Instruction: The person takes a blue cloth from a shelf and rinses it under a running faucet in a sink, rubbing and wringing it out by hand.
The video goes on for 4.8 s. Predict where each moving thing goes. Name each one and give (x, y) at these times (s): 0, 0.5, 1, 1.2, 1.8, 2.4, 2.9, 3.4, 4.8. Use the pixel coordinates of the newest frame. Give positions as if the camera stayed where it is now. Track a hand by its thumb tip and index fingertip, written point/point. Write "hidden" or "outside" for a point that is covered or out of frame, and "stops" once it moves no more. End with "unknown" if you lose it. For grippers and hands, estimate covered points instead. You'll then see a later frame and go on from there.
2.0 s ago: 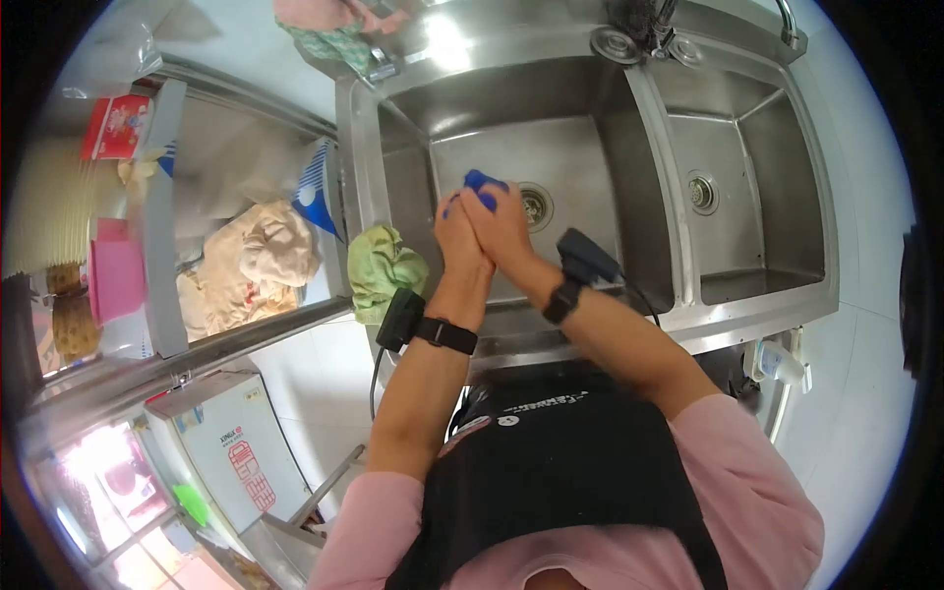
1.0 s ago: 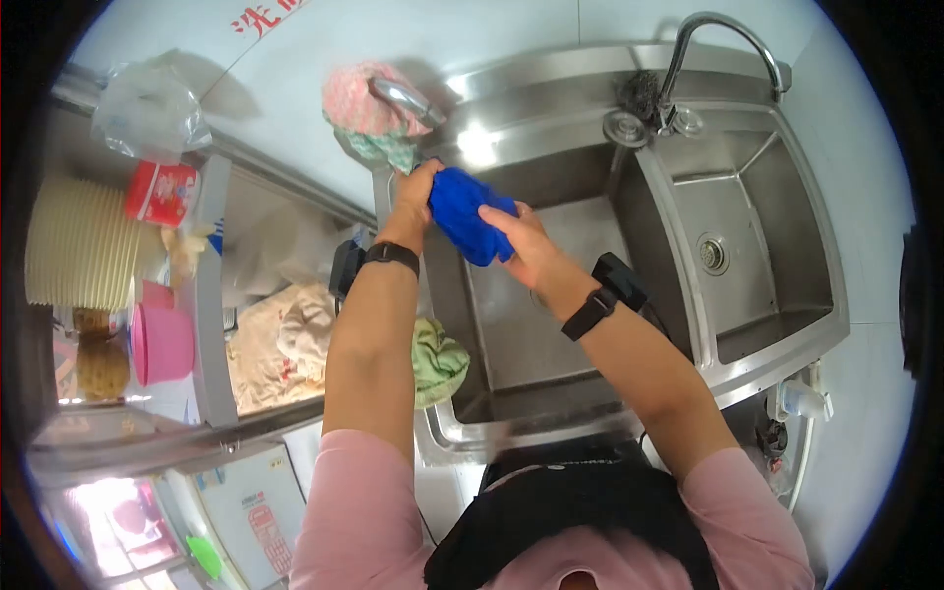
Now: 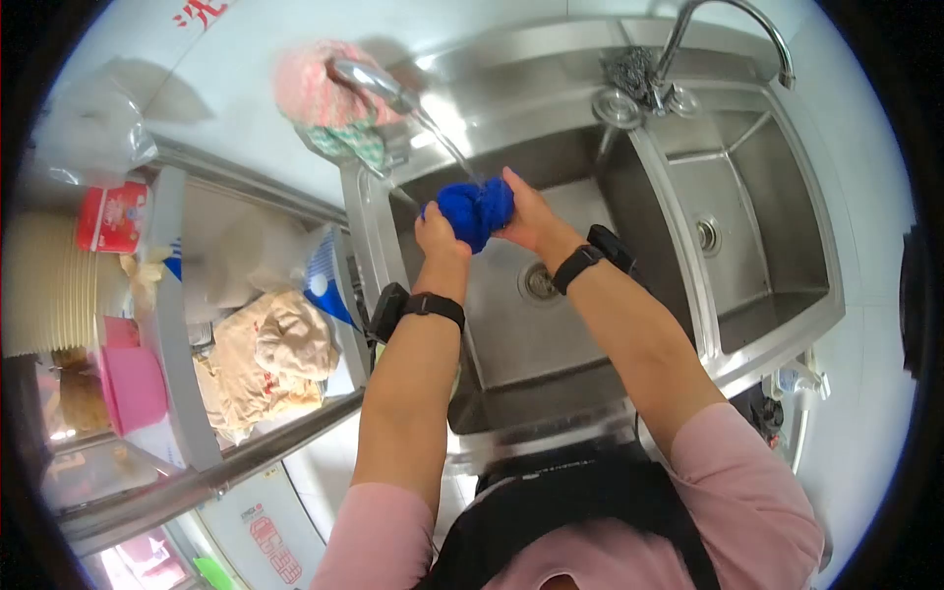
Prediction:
blue cloth: (474, 211) (524, 260) (542, 275) (508, 248) (495, 224) (507, 229) (497, 232) (500, 215) (478, 210)
left hand: (431, 199)/(436, 200) (537, 272)/(540, 262) (521, 262)/(531, 262) (490, 246)/(501, 245) (454, 214)/(481, 206) (514, 235)/(515, 224) (483, 215)/(497, 217) (468, 197)/(491, 192) (444, 204)/(453, 197)
right hand: (502, 172)/(484, 182) (518, 253)/(528, 240) (535, 229)/(535, 234) (492, 266)/(508, 258) (511, 177)/(508, 185) (514, 217)/(524, 219) (495, 210)/(501, 214) (494, 243)/(489, 199) (493, 205)/(493, 195)

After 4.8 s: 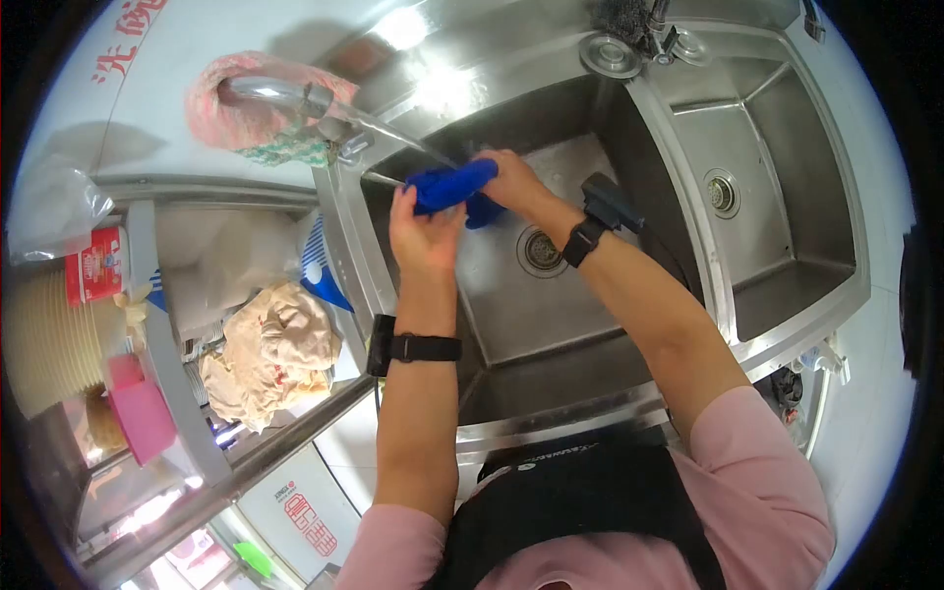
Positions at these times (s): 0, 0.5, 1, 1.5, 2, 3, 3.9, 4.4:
blue cloth: (454, 189) (481, 199) (471, 183) (489, 195) (470, 170) (499, 194) (487, 197) (451, 188)
left hand: (410, 190)/(422, 179) (465, 190)/(487, 179) (437, 170)/(459, 162) (461, 177)/(468, 175) (453, 171)/(496, 168) (477, 185)/(491, 175) (462, 193)/(479, 184) (433, 171)/(445, 163)
right hand: (473, 180)/(473, 167) (481, 189)/(492, 174) (472, 174)/(485, 154) (476, 170)/(467, 150) (461, 146)/(457, 101) (489, 185)/(499, 176) (483, 160)/(487, 161) (458, 151)/(471, 150)

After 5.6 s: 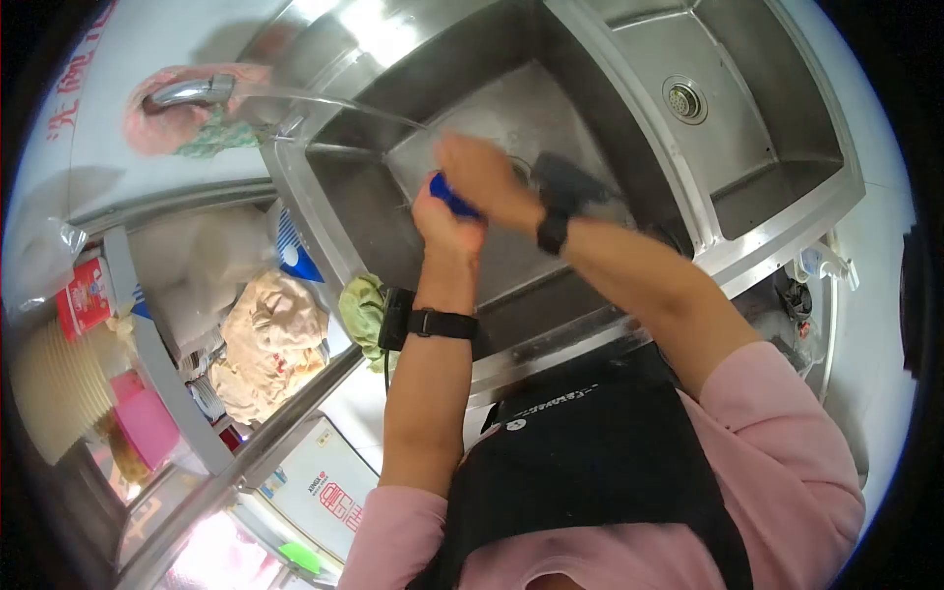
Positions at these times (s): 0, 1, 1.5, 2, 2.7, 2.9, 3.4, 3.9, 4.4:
blue cloth: (454, 195) (444, 182) (466, 155) (420, 139) (410, 142) (395, 164) (432, 139) (389, 125) (382, 120)
left hand: (431, 172)/(454, 159) (396, 205)/(429, 195) (435, 145)/(449, 134) (372, 134)/(400, 126) (384, 127)/(424, 123) (372, 129)/(402, 111) (398, 117)/(401, 119) (337, 133)/(364, 132) (387, 139)/(375, 109)
right hand: (445, 152)/(450, 159) (449, 165)/(422, 157) (457, 143)/(463, 130) (411, 108)/(415, 112) (389, 127)/(391, 113) (385, 175)/(374, 155) (398, 109)/(398, 117) (389, 86)/(396, 101) (356, 88)/(363, 103)

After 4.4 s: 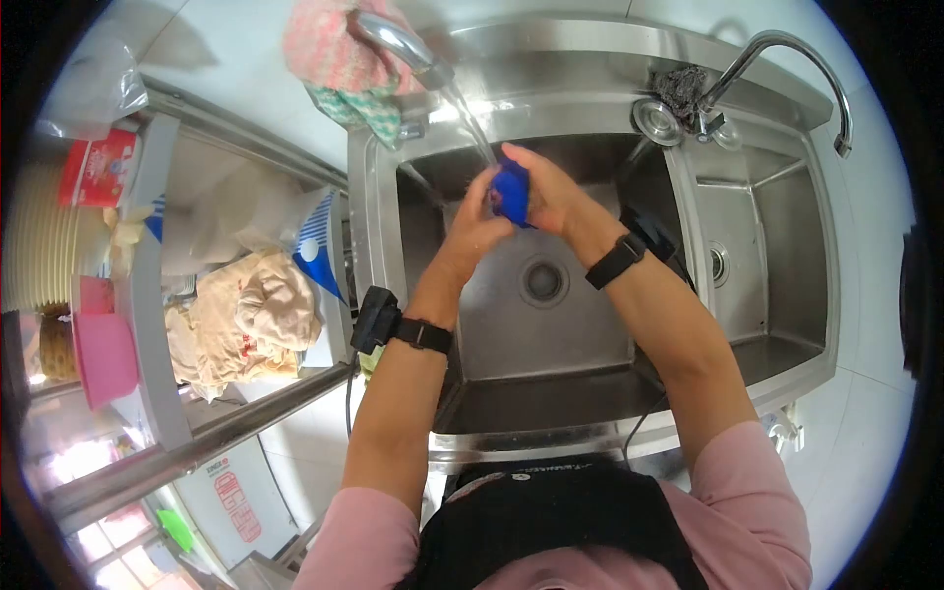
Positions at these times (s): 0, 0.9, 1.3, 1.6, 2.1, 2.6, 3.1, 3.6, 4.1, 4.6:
blue cloth: (510, 192) (501, 203) (505, 178) (515, 183) (511, 223) (522, 225) (517, 225) (500, 206) (486, 219) (501, 218)
left hand: (510, 213)/(506, 176) (445, 184)/(448, 168) (430, 152)/(428, 132) (464, 149)/(460, 125) (477, 198)/(517, 194) (492, 204)/(507, 193) (509, 212)/(521, 219) (471, 182)/(492, 188) (448, 198)/(493, 190) (468, 183)/(488, 186)
right hand: (505, 149)/(500, 165) (566, 146)/(557, 147) (581, 122)/(566, 133) (553, 146)/(548, 131) (472, 278)/(481, 262) (555, 213)/(535, 212) (485, 253)/(492, 234) (490, 208)/(501, 198) (509, 184)/(501, 185) (527, 173)/(518, 178)

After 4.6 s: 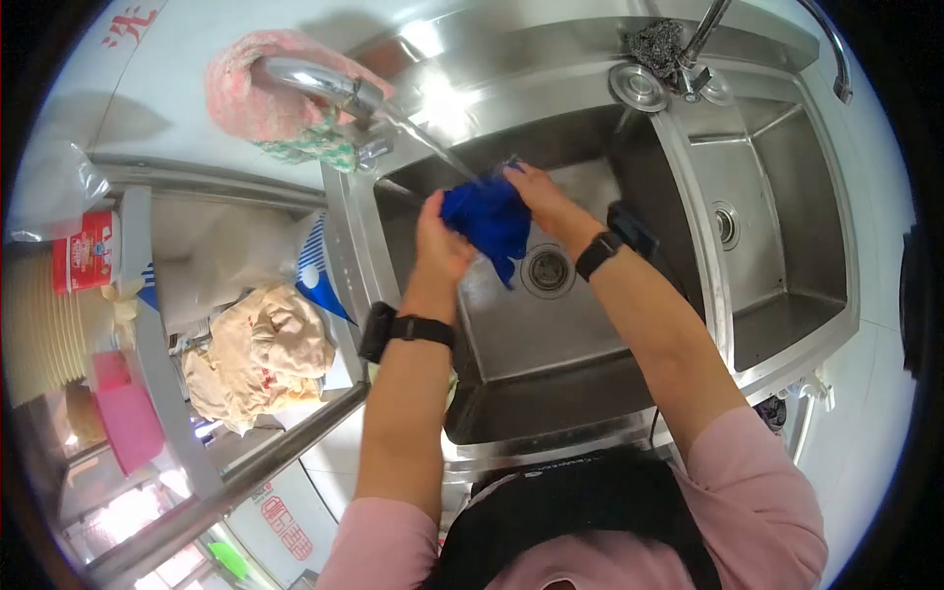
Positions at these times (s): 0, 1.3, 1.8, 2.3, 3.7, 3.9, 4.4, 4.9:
blue cloth: (488, 220) (552, 383) (644, 445) (604, 413) (616, 425) (597, 414) (591, 427) (633, 384)
left hand: (447, 190)/(469, 188) (584, 380)/(582, 329) (568, 448)/(635, 445) (590, 412)/(620, 390) (577, 434)/(602, 413) (591, 431)/(595, 409) (607, 434)/(599, 425) (589, 452)/(622, 444)
right hand: (507, 168)/(500, 174) (565, 388)/(543, 315) (639, 455)/(614, 431) (617, 417)/(611, 388) (608, 425)/(601, 406) (605, 419)/(592, 402) (588, 410)/(595, 399) (622, 422)/(609, 401)

